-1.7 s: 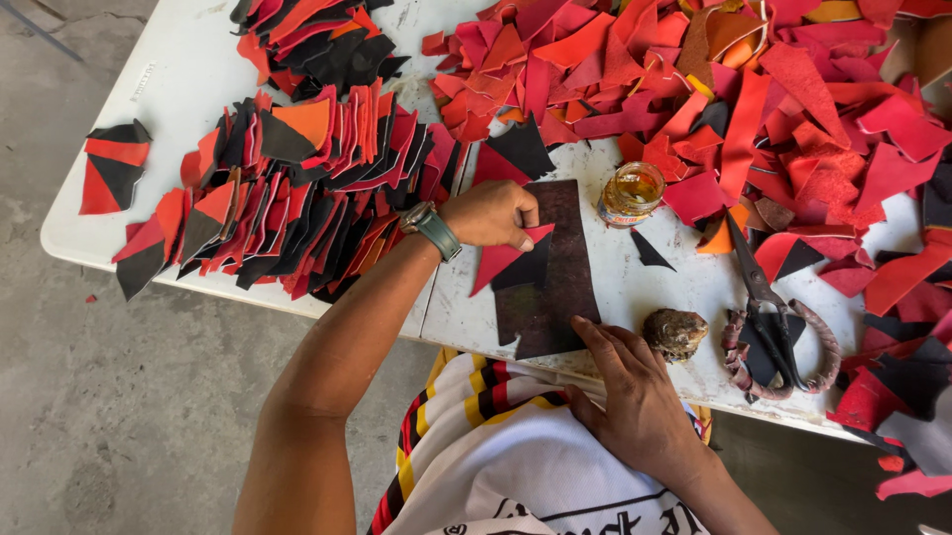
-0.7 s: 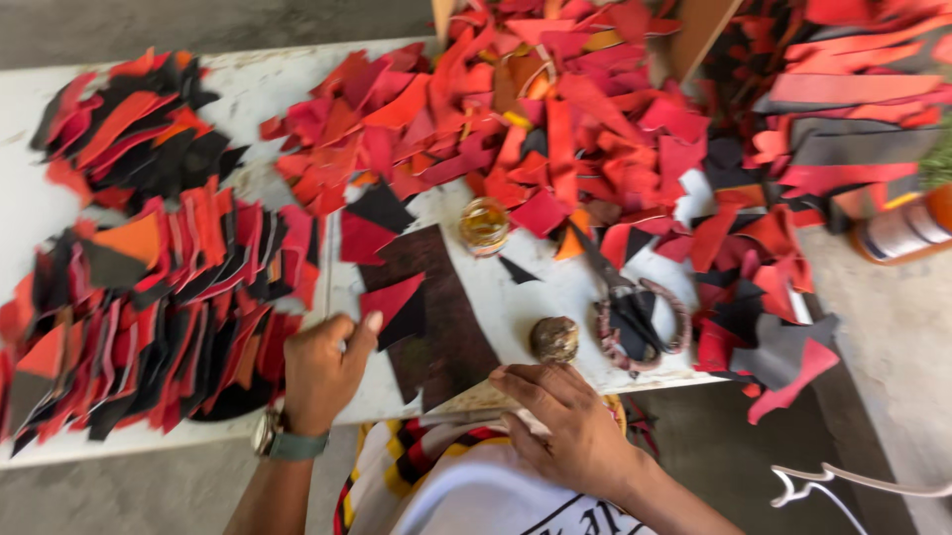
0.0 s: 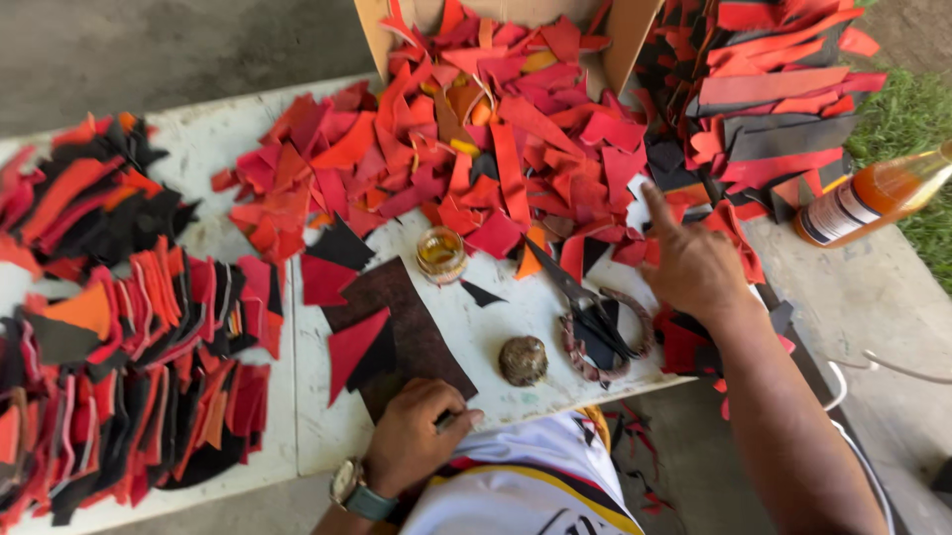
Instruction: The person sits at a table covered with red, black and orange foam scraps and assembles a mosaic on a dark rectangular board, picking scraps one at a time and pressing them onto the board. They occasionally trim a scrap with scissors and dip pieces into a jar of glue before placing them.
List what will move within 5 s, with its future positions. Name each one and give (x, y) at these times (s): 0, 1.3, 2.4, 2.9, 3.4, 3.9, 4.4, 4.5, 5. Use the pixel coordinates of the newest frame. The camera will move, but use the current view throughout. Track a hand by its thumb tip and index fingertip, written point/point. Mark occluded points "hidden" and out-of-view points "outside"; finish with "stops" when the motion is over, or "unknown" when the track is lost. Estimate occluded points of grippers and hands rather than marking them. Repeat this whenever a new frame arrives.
orange scrap: (531, 254) (531, 254) (531, 254) (553, 245) (458, 340) (427, 348) (420, 292) (428, 289) (386, 265)
scissors with wrapped handles: (586, 306) (586, 306) (586, 306) (586, 306) (586, 306) (586, 306) (586, 306) (580, 312) (606, 311)
left hand: (476, 417)/(455, 415) (473, 412)/(451, 417) (479, 414)/(463, 412) (482, 415)/(460, 414) (454, 381)/(440, 356) (422, 342)/(417, 307) (419, 301)/(427, 275) (426, 294)/(430, 266) (386, 270)/(385, 239)
right hand: (648, 270)/(653, 188) (667, 239)/(674, 186) (519, 271)/(486, 228) (558, 227)/(574, 163) (478, 320)/(481, 249) (449, 336)/(442, 268) (610, 343)/(615, 282) (617, 342)/(626, 286) (630, 331)/(636, 319)

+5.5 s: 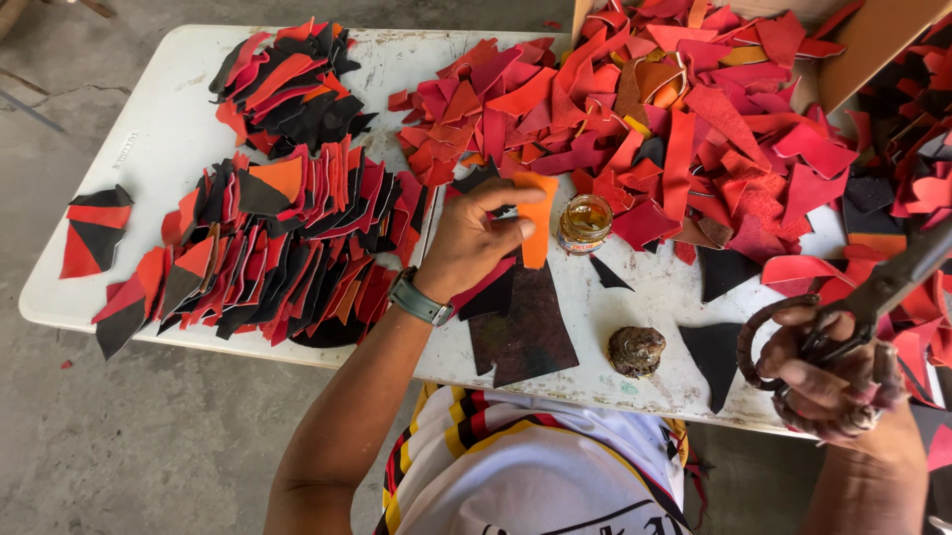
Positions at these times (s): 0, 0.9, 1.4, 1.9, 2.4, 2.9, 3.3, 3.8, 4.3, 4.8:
red and black joined patch: (488, 290) (488, 290) (488, 290) (488, 290) (488, 290) (488, 290) (488, 290) (488, 290) (473, 285) (466, 285)
orange scrap: (535, 217) (670, 170) (677, 178) (702, 210) (705, 231) (621, 232) (578, 296) (534, 294) (521, 275) (519, 281)
scissors with wrapped handles: (855, 320) (687, 331) (668, 322) (705, 316) (700, 315) (725, 317) (694, 320) stops
left hand: (529, 231)/(539, 201) (662, 205)/(679, 139) (675, 210)/(690, 143) (696, 242)/(718, 172) (697, 259)/(719, 195) (614, 237)/(633, 163) (562, 278)/(590, 234) (504, 255)/(502, 244) (480, 296)/(484, 282) (482, 290)/(485, 267)
right hand: (782, 368)/(792, 336) (632, 329)/(632, 320) (617, 313)/(622, 335) (640, 315)/(647, 321) (648, 299)/(641, 324) (734, 331)/(770, 315) (599, 293)/(607, 278) (534, 307)/(543, 288) (535, 284)/(535, 271) (534, 293)/(549, 261)

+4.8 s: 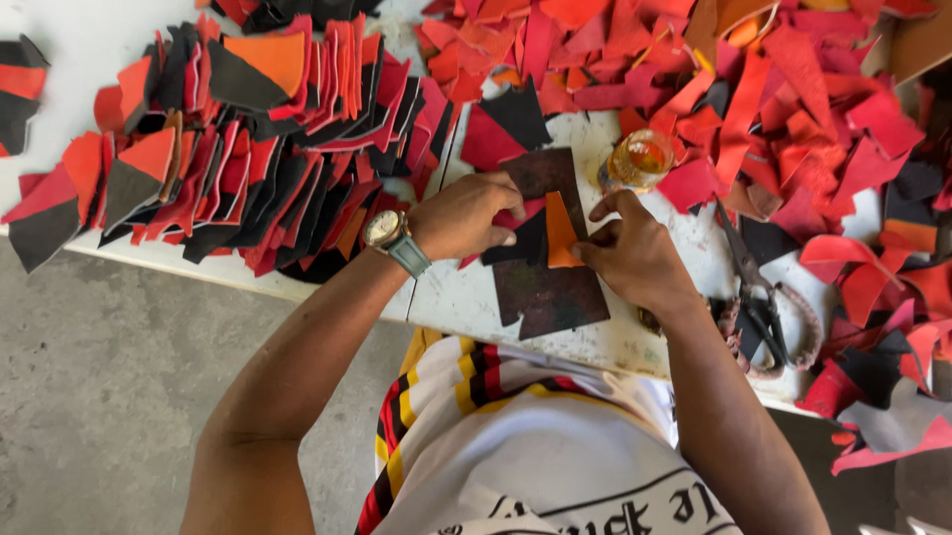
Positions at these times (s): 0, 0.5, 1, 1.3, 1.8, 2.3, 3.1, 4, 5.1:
red and black joined patch: (524, 236) (557, 230) stops
orange scrap: (561, 233) (626, 197) (539, 154) (547, 183) (693, 240) (689, 241) (691, 239) (574, 186) (634, 172)
left hand: (517, 238)/(523, 212) (624, 207)/(607, 192) (532, 170)/(533, 162) (550, 177)/(556, 153) (681, 225)/(715, 178) (680, 223)/(713, 179) (683, 222)/(717, 174) (553, 199)/(561, 158) (614, 212)/(626, 154)
right hand: (578, 250)/(598, 216) (688, 190)/(731, 135) (652, 207)/(632, 171) (680, 190)/(659, 146) (758, 307)/(786, 229) (751, 311)/(776, 259) (737, 313)/(756, 261) (668, 223)/(660, 168) (765, 228)/(774, 153)

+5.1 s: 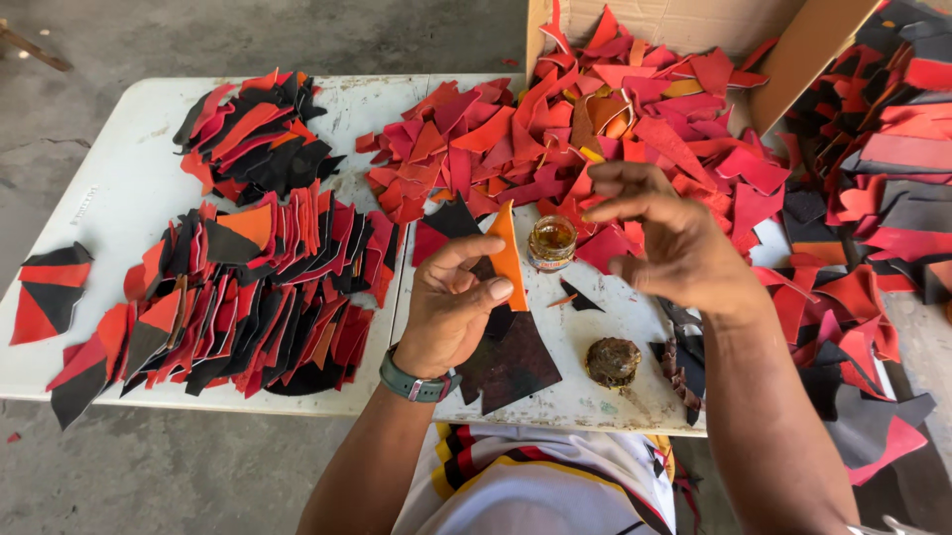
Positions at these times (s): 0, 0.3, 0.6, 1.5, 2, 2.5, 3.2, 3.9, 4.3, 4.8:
orange scrap: (507, 256) (547, 244) (548, 242) (554, 281) (554, 280) (563, 309) (561, 299) (531, 367) (517, 362) (517, 362)
round brown stone: (611, 361) (611, 361) (611, 361) (611, 361) hidden hidden hidden (562, 227) (575, 221) (619, 390)
small glass glue jar: (552, 242) (552, 242) (552, 242) (552, 242) (552, 242) (552, 242) (552, 242) (552, 242) (541, 248) (553, 406)
left hand: (501, 289)/(497, 244) (539, 282)/(535, 229) (537, 282)/(537, 223) (533, 301)/(542, 261) (531, 288)/(540, 257) (545, 313)/(552, 270) (543, 313)/(560, 264) (532, 356)/(531, 335) (560, 277)/(525, 210) (582, 458)/(609, 392)
right hand: (620, 278)/(591, 224) (604, 323)/(573, 269) (595, 317)/(568, 267) (620, 315)/(579, 275) (594, 417)/(553, 392) (609, 345)/(581, 322) (595, 389)/(564, 360) (555, 250)/(557, 206) (551, 262)/(582, 196) (617, 468)/(612, 356)

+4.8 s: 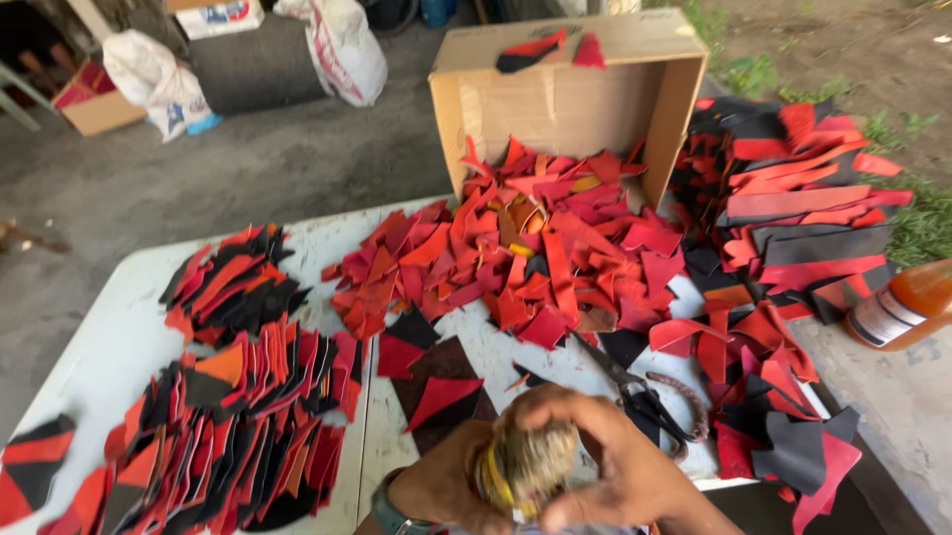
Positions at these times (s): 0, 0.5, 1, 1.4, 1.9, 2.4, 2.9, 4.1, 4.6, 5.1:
red and black joined patch: (445, 401) (445, 401) (445, 401) (445, 401) (445, 401) (445, 401) (454, 394) (424, 446) (422, 446) (433, 434)
orange scrap: (476, 448) (476, 448) (476, 448) (476, 448) (476, 448) (471, 448) (493, 445) (516, 404) stops
round brown stone: (535, 450) (503, 380) (438, 259) (459, 288) (448, 291) stops
small glass glue jar: (503, 483) (478, 414) (440, 298) (461, 310) (455, 318) stops
left hand: (517, 524)/(542, 457) (519, 419)/(473, 368) (479, 308)/(461, 286) (494, 314)/(453, 285) (447, 330)/(408, 292) (393, 438)/(370, 417) (465, 408)/(451, 371) (437, 431)/(435, 414) (436, 420)/(436, 396) (451, 455)/(457, 441)
right hand: (546, 526)/(524, 420) (512, 428)/(524, 348) (534, 417)/(540, 383) (547, 477)/(563, 478) (566, 471)/(567, 464) (487, 449)/(479, 407) (512, 463)/(516, 451) (534, 416)/(530, 399) (533, 415)/(530, 399) (522, 418)/(521, 405)

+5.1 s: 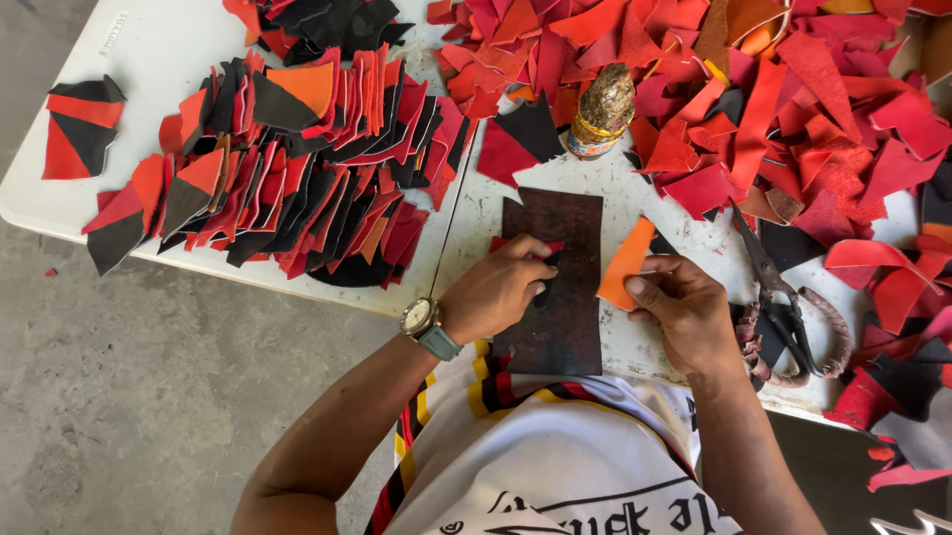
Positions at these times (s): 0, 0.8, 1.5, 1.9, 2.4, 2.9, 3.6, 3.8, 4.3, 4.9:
red and black joined patch: (541, 265) (542, 273) (537, 274) (538, 274) (530, 274) (654, 221) (671, 243) (647, 261) (638, 280) (644, 285)
orange scrap: (626, 265) (571, 273) (566, 277) (567, 278) (570, 269) (712, 222) (718, 253) (694, 256) (704, 268) (710, 271)
left hand: (541, 288)/(549, 277) (533, 292)/(540, 272) (533, 291)/(540, 267) (534, 290)/(541, 267) (537, 272)/(528, 244) (671, 277)/(691, 213) (690, 283)/(692, 221) (683, 265)/(687, 218) (692, 265)/(684, 248) (698, 261)/(675, 252)
right hand: (632, 282)/(633, 267) (581, 284)/(586, 272) (575, 290)/(583, 278) (576, 290)/(584, 279) (580, 282)/(590, 246) (694, 258)/(682, 240) (680, 286)/(682, 260) (662, 301)/(664, 278) (708, 268)/(706, 251) (710, 265)/(705, 247)

